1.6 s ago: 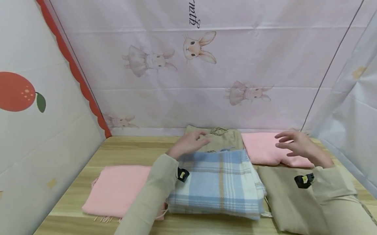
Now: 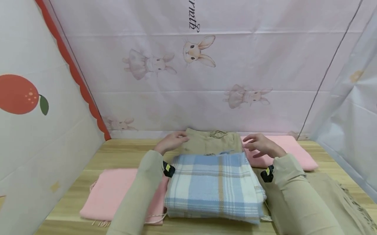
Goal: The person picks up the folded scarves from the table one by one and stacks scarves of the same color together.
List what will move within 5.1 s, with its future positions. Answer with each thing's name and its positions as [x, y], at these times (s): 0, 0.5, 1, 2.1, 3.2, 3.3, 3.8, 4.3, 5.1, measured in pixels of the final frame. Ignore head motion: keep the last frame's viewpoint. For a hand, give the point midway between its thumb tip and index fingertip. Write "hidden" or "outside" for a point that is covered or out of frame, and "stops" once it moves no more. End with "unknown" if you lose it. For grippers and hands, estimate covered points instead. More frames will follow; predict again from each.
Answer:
left hand: [186, 137] [182, 141] [183, 143] [186, 146] [190, 148] [190, 148] [189, 148] [189, 146] [188, 145]
right hand: [240, 143] [237, 144] [234, 145] [229, 146] [227, 151] [227, 151] [226, 151] [227, 148] [227, 145]

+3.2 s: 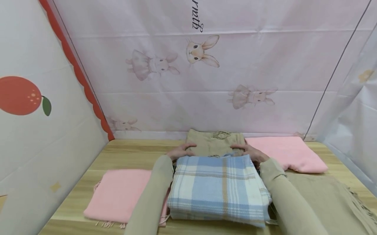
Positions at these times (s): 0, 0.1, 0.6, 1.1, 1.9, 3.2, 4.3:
folded beige scarf: [215, 145] [215, 145] [215, 145] [216, 145] [215, 144] [214, 139] [214, 125]
left hand: [193, 149] [193, 149] [192, 149] [192, 147] [191, 146] [189, 136] [187, 115]
right hand: [230, 152] [231, 152] [230, 152] [230, 149] [231, 146] [232, 137] [234, 116]

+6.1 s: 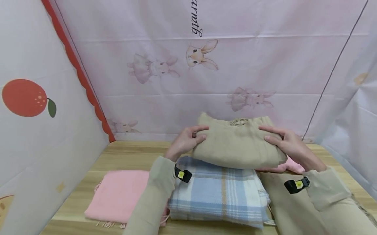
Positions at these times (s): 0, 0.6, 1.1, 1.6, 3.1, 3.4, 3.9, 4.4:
folded beige scarf: [239, 143] [249, 146] [260, 151] [273, 155] [298, 171] [307, 175] [315, 181] [320, 186]
left hand: [206, 132] [214, 136] [222, 140] [232, 144] [257, 160] [263, 164] [272, 171] [279, 176]
right hand: [258, 131] [270, 135] [280, 139] [294, 142] [324, 157] [333, 160] [344, 166] [351, 172]

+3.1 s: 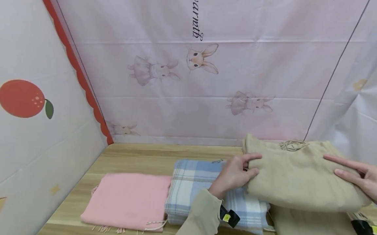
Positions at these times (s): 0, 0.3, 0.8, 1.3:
folded beige scarf: [299, 175] [308, 179] [317, 185] [322, 190]
left hand: [258, 164] [264, 167] [273, 175] [280, 180]
right hand: [325, 161] [334, 164] [345, 170] [351, 176]

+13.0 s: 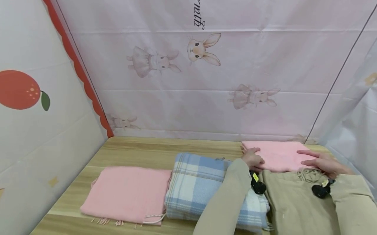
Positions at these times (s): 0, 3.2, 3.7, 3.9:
folded pink scarf: [282, 156] [265, 138] [255, 137] [252, 136]
left hand: [261, 156] [239, 133] [228, 132] [225, 132]
right hand: [295, 156] [280, 136] unknown

